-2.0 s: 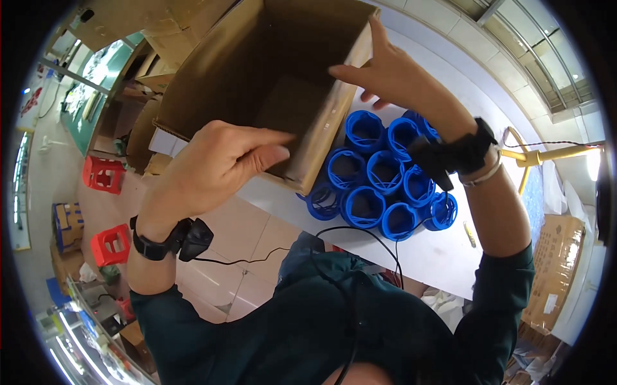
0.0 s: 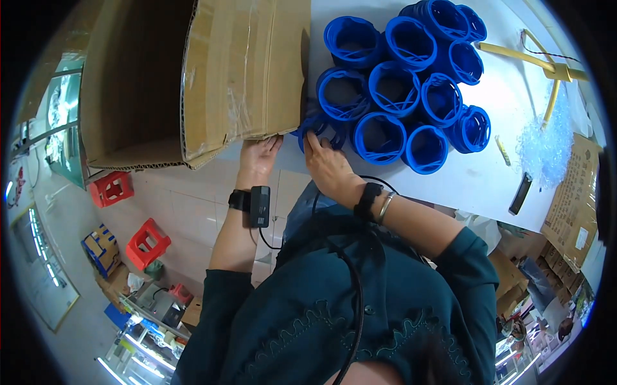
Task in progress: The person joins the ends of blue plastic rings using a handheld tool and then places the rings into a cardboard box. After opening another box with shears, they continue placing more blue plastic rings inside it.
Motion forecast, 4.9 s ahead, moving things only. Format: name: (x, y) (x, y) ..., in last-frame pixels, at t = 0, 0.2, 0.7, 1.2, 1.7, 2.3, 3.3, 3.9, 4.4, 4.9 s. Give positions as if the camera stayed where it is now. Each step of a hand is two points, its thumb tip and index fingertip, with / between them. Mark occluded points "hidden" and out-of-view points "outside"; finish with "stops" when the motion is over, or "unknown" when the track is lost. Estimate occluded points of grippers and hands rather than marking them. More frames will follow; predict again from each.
open cardboard box: (198, 82) (187, 84) (174, 105) (184, 110) stops
short stack of blue rings: (321, 132) (315, 125) (309, 139) (302, 160) (303, 163) (288, 199) (176, 20) (267, 34) (301, 30) hidden
tall stack of blue rings: (353, 43) (353, 43) (353, 43) (353, 43) (353, 43) (353, 43) (353, 43) (360, 49) (366, 53) (371, 56)
left hand: (260, 129)/(267, 126) (245, 130)/(255, 124) (232, 142)/(238, 138) (301, 165)/(287, 166) (302, 169)/(283, 162) (271, 193)/(267, 187) (184, 16)/(189, 17) (274, 32)/(273, 36) (306, 34)/(310, 33) (109, 21)/(122, 13)
right hand: (319, 166)/(312, 142) (317, 153)/(307, 128) (322, 163)/(311, 148) (318, 172)/(307, 159) (312, 149)/(305, 136) (297, 176)/(297, 158) (481, 55)/(464, 55) (445, 85)/(436, 88) (429, 81)/(426, 78) (371, 47)/(371, 25)

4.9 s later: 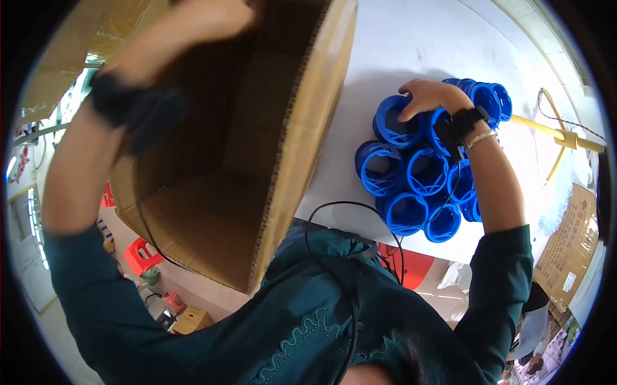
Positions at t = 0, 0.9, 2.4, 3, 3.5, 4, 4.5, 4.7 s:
tall stack of blue rings: (400, 121) (373, 116) (363, 112) (440, 116) (420, 145) (500, 215) outside (182, 3)
left hand: (144, 56)/(162, 50) (380, 111)/(374, 109) (350, 114)/(357, 112) (412, 108)/(399, 85) (405, 124)/(409, 108) (508, 191)/(503, 182) unknown
right hand: (405, 119)/(404, 90) (381, 116)/(377, 102) (354, 86)/(358, 108) (431, 73)/(415, 80) (445, 97)/(412, 102) (552, 192)/(524, 158) unknown

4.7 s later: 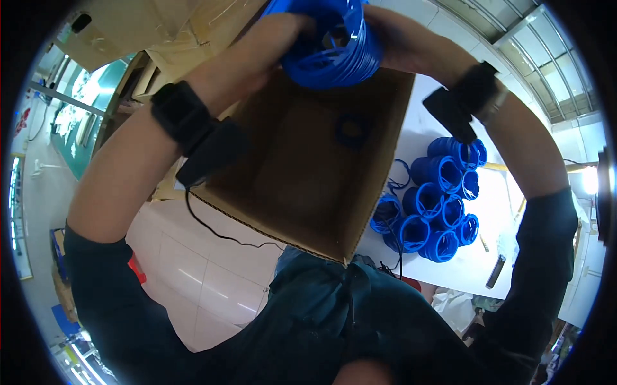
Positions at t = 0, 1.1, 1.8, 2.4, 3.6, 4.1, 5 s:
tall stack of blue rings: (328, 43) (314, 99) (309, 165) (316, 163) (295, 96) (308, 104) (325, 112)
left hand: (313, 25)/(319, 28) (306, 93)/(308, 94) (304, 161)/(306, 167) (296, 155)/(298, 160) (287, 97)/(281, 94) (303, 107)/(292, 106) (297, 116)/(303, 113)
right hand: (356, 5)/(332, 18) (306, 80)/(304, 93) (330, 172)/(309, 175) (317, 156)/(320, 159) (530, 144)/(505, 112) (485, 255)/(477, 247) (466, 241)/(456, 237)

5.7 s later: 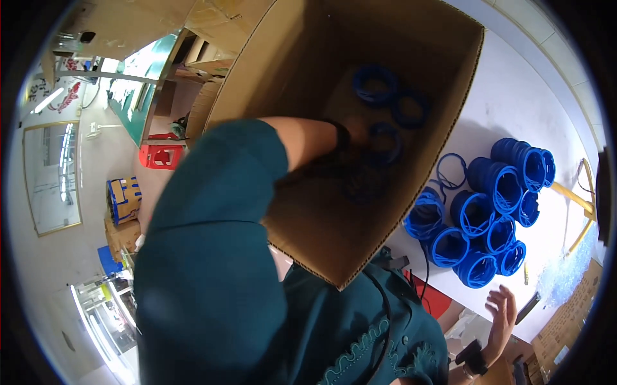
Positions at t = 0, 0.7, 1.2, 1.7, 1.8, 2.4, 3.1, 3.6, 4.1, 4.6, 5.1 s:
small bunch of blue rings: (381, 144) (386, 142) (408, 121) (413, 111) (415, 107) (418, 106) (412, 104) (402, 114) stops
left hand: (363, 142)/(357, 140) (379, 138)/(378, 137) (383, 123)/(381, 126) (396, 122)/(396, 123) (398, 125)/(398, 124) (403, 105)/(398, 104) (413, 111)/(408, 117) (395, 110)/(394, 108) (188, 152)/(226, 125) (275, 189)/(284, 183) (285, 218)/(294, 222)
right hand: (505, 299)/(503, 287) (489, 297)/(485, 291) (485, 293)/(480, 288) (492, 295)/(488, 290) (493, 295)/(489, 290) (493, 294)/(489, 288) (496, 299)/(493, 293) (498, 315)/(497, 307) (496, 304)/(494, 294) (470, 227)/(469, 128) (427, 177)/(409, 171)

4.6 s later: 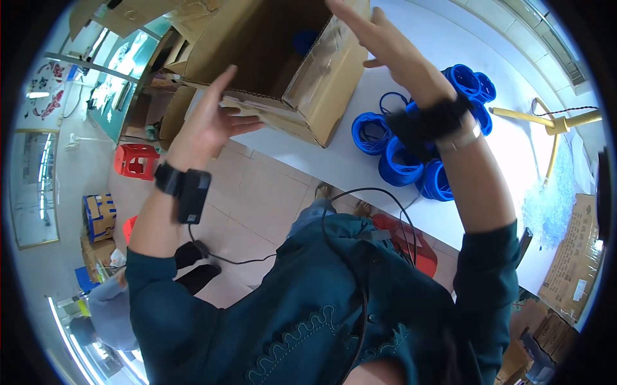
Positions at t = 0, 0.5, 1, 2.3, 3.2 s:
open cardboard box: (280, 63) (274, 61) (267, 57) (287, 60) (287, 60)
left hand: (229, 71)/(238, 92) (235, 98)/(242, 101) (210, 102)/(215, 101) (273, 73)/(279, 67) (273, 113)/(282, 106)
right hand: (341, 19)/(347, 10) (333, 47)/(326, 60) (302, 70)/(306, 71) (445, 222)/(435, 225) (451, 240)/(445, 239)

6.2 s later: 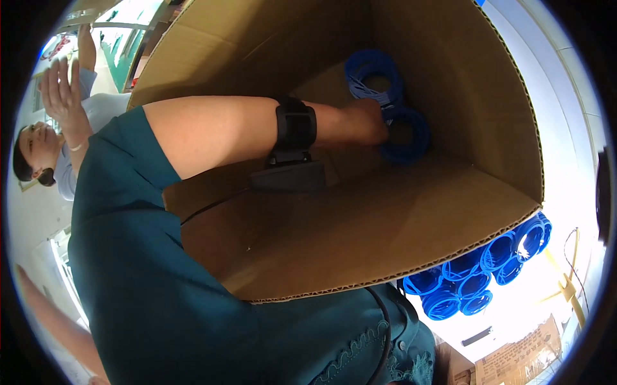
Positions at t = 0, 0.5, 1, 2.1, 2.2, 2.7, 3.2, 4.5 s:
open cardboard box: (347, 154) (347, 154) (347, 154) (347, 154) (332, 144) (347, 161) (330, 170) (361, 219)
left hand: (380, 136)/(372, 139) (393, 139)/(389, 130) (411, 142)/(407, 139) (151, 134)/(134, 103) (174, 133)/(166, 98) (186, 183)/(179, 138) (196, 222)/(196, 184) (217, 222)/(218, 211)

